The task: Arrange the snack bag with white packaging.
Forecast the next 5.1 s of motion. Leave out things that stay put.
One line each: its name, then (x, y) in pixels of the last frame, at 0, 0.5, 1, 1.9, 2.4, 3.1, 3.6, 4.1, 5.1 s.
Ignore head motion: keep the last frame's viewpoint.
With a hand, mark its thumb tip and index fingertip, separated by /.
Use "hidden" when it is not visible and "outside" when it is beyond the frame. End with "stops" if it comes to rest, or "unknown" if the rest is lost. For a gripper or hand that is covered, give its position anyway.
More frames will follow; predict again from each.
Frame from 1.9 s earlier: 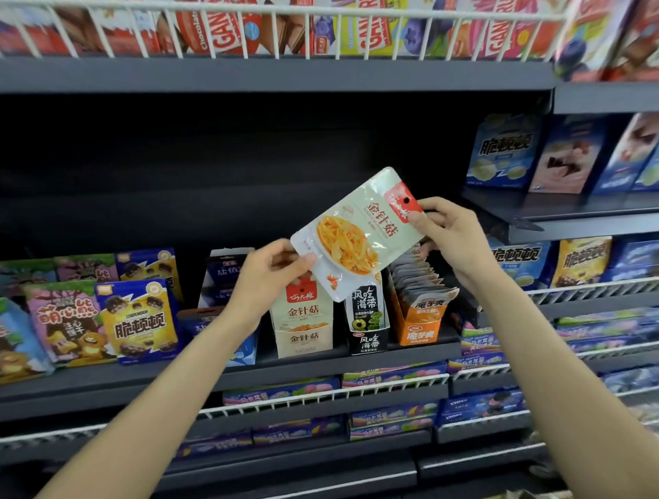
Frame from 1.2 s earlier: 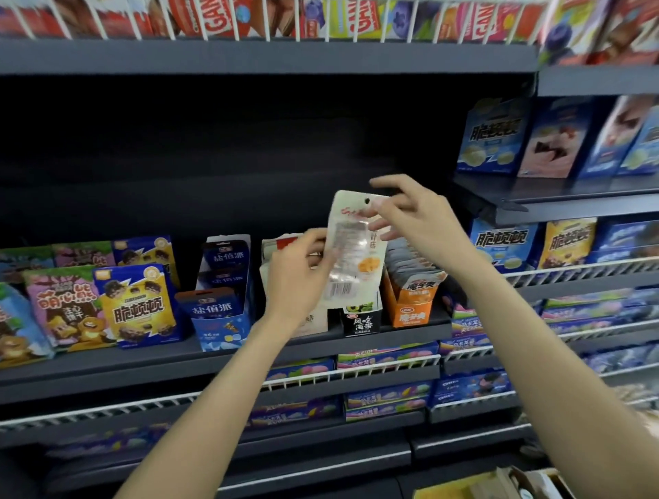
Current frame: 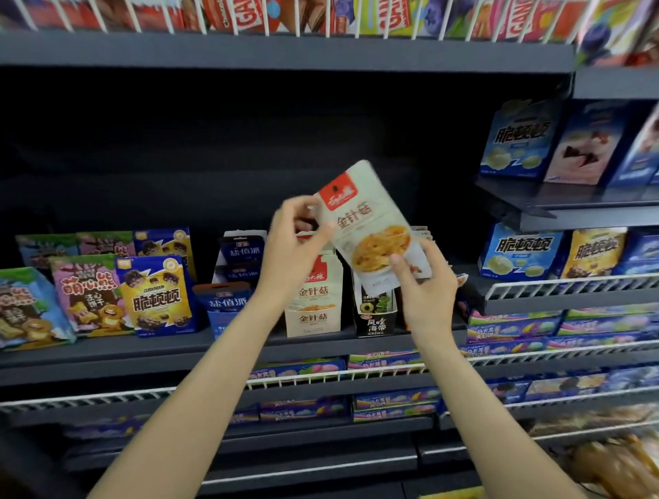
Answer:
white enoki mushroom snack pouch: (372, 227) (315, 175) (293, 197) (299, 209) (296, 234) (307, 252) (307, 253) (306, 249) hidden
left hand: (331, 219)/(319, 197) (292, 158)/(292, 153) (270, 183)/(268, 180) (277, 195)/(275, 190) (281, 216)/(282, 209) (298, 237)/(300, 219) (297, 245)/(299, 243) (297, 249)/(301, 226) (296, 246)/(305, 244)
right hand: (395, 252)/(398, 238) (357, 246)/(366, 223) (337, 248)/(326, 241) (336, 253)/(329, 261) (334, 252)/(327, 258) (337, 253)/(329, 255) (337, 254)/(327, 255) (329, 249)/(320, 253) (401, 179)/(400, 178)

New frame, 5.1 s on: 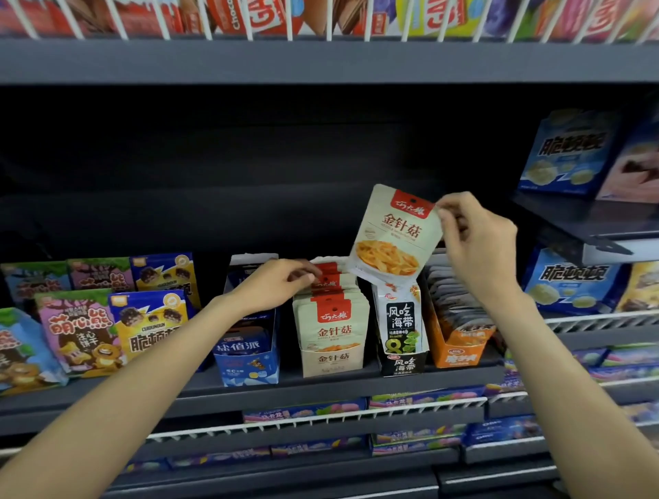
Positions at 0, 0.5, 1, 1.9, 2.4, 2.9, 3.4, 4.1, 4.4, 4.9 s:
white enoki mushroom snack pouch: (396, 237) (426, 258) (406, 255) (398, 250) (424, 231) (410, 256) (427, 306) (419, 306) (406, 280) (400, 268)
left hand: (313, 276)/(323, 273) (319, 265)/(330, 283) (325, 281)/(320, 263) (316, 271)/(317, 257) (319, 258)/(321, 247) (353, 289)/(351, 284) (367, 352)/(365, 358) (383, 360)/(392, 354) (357, 325)/(356, 315) (352, 300)/(354, 295)
right hand: (443, 207)/(441, 205) (481, 224)/(479, 220) (453, 228)/(451, 225) (442, 224)/(440, 222) (490, 211)/(488, 212) (488, 237)/(482, 235) (463, 237)/(447, 248) (444, 249)/(433, 230) (472, 237)/(445, 242) (449, 245)/(449, 248)

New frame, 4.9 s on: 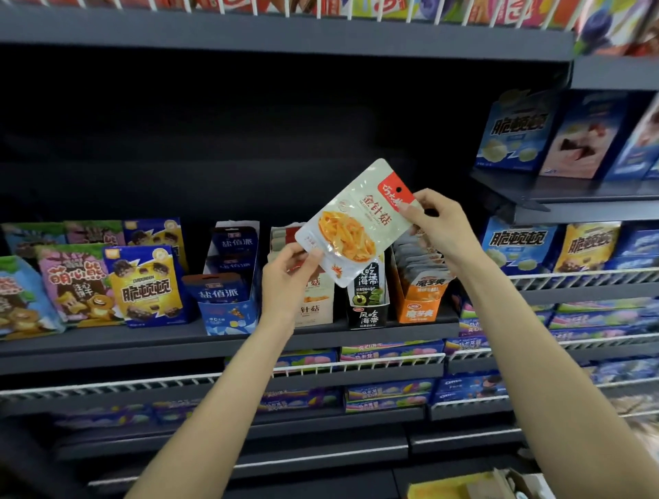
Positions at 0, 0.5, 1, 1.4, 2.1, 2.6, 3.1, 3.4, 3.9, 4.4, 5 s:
white enoki mushroom snack pouch: (358, 222) (384, 194) (314, 210) (322, 183) (299, 245) (301, 247) (299, 242) (299, 241) hidden hidden hidden
white enoki mushroom snack pouch: hidden hidden hidden hidden hidden hidden hidden hidden (303, 242) (360, 182) (366, 194)
left hand: (316, 249)/(318, 243) (275, 239)/(285, 240) (272, 231)/(279, 228) (280, 241)/(281, 232) (280, 251)/(277, 228) (279, 250)/(280, 225) (278, 252)/(282, 231) (280, 247)/(284, 229) (273, 237)/(283, 229) (274, 241)/(284, 238) (269, 242)/(278, 239)
right hand: (399, 202)/(399, 205) (416, 163)/(416, 166) (341, 188)/(339, 188) (353, 159)/(350, 158) (306, 230)/(307, 231) (312, 229)/(317, 221) (318, 227)/(317, 223) (322, 249)/(313, 249) (326, 226)/(322, 226) (402, 165)/(399, 162) (415, 177)/(411, 176)

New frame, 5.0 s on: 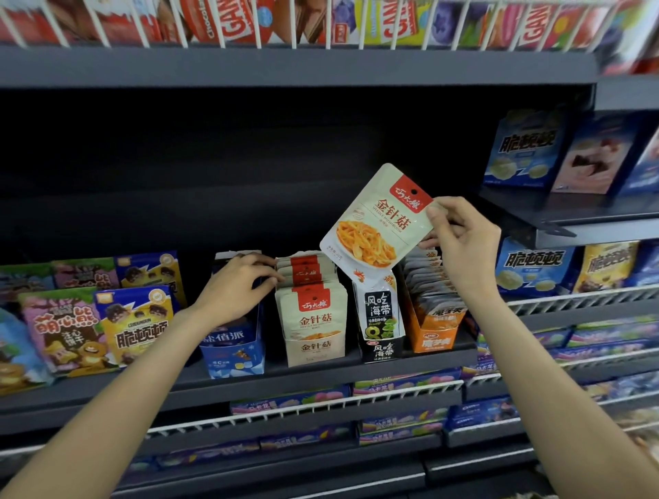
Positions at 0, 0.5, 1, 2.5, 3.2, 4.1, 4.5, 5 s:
white enoki mushroom snack pouch: (379, 225) (376, 236) (403, 284) (391, 224) (354, 204) (303, 270) stops
left hand: (275, 277)/(284, 272) (306, 256)/(307, 252) (344, 325)/(342, 336) (291, 255)/(300, 255) (285, 272)/(289, 270) (282, 255)/(284, 251) (288, 266)/(292, 263) (293, 269)/(296, 265)
right hand: (431, 207)/(427, 206) (437, 218)/(431, 215) (441, 217)/(415, 233) (436, 214)/(434, 214) (391, 190)/(389, 186) (314, 258)/(319, 257) (318, 267)/(324, 265) (317, 274)/(314, 272)

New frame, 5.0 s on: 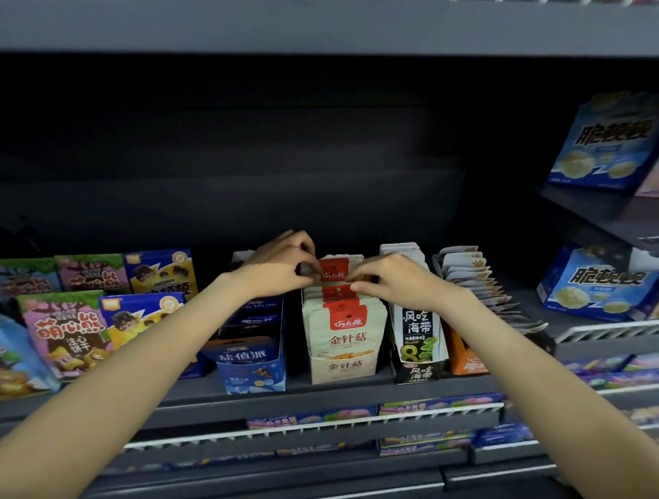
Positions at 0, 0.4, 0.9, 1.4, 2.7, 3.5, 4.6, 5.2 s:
white enoki mushroom snack pouch: hidden hidden hidden (348, 300) (413, 241) (457, 264) (477, 350) (488, 344)
left hand: (321, 277)/(323, 270) (324, 285)/(337, 258) (336, 294)/(341, 289) (331, 298)/(338, 286) (333, 303)/(336, 279) (388, 312)/(376, 277) (456, 415)/(456, 407) (448, 401)/(456, 389)
right hand: (350, 285)/(345, 281) (354, 302)/(346, 300) (366, 290)/(354, 292) (364, 288)/(356, 294) (466, 206)/(459, 202) (533, 236)/(525, 230) (506, 299)/(506, 277) (532, 289)/(526, 269)

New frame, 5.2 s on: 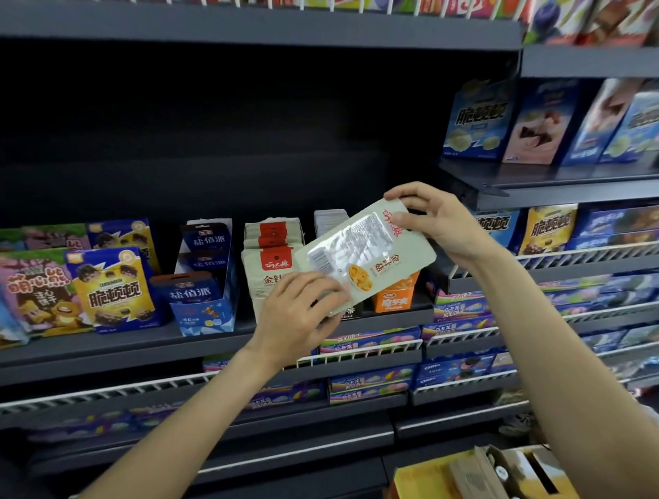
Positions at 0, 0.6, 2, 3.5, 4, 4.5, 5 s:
white enoki mushroom snack pouch: (364, 255) (344, 189) (273, 238) hidden hidden hidden hidden
white enoki mushroom snack pouch: hidden hidden hidden (325, 197) (341, 193) (345, 187) (348, 227)
left hand: (342, 303)/(344, 290) (265, 206)/(275, 209) (253, 232)/(252, 227) (259, 250)/(269, 226) (252, 238)/(265, 233) (284, 209)/(286, 194) (322, 267)/(320, 261)
right hand: (391, 213)/(384, 198) (375, 176)/(377, 175) (282, 237)/(285, 233) (355, 178)/(358, 177) (376, 168)/(376, 168) (389, 157)/(385, 153) (381, 174)/(382, 169)

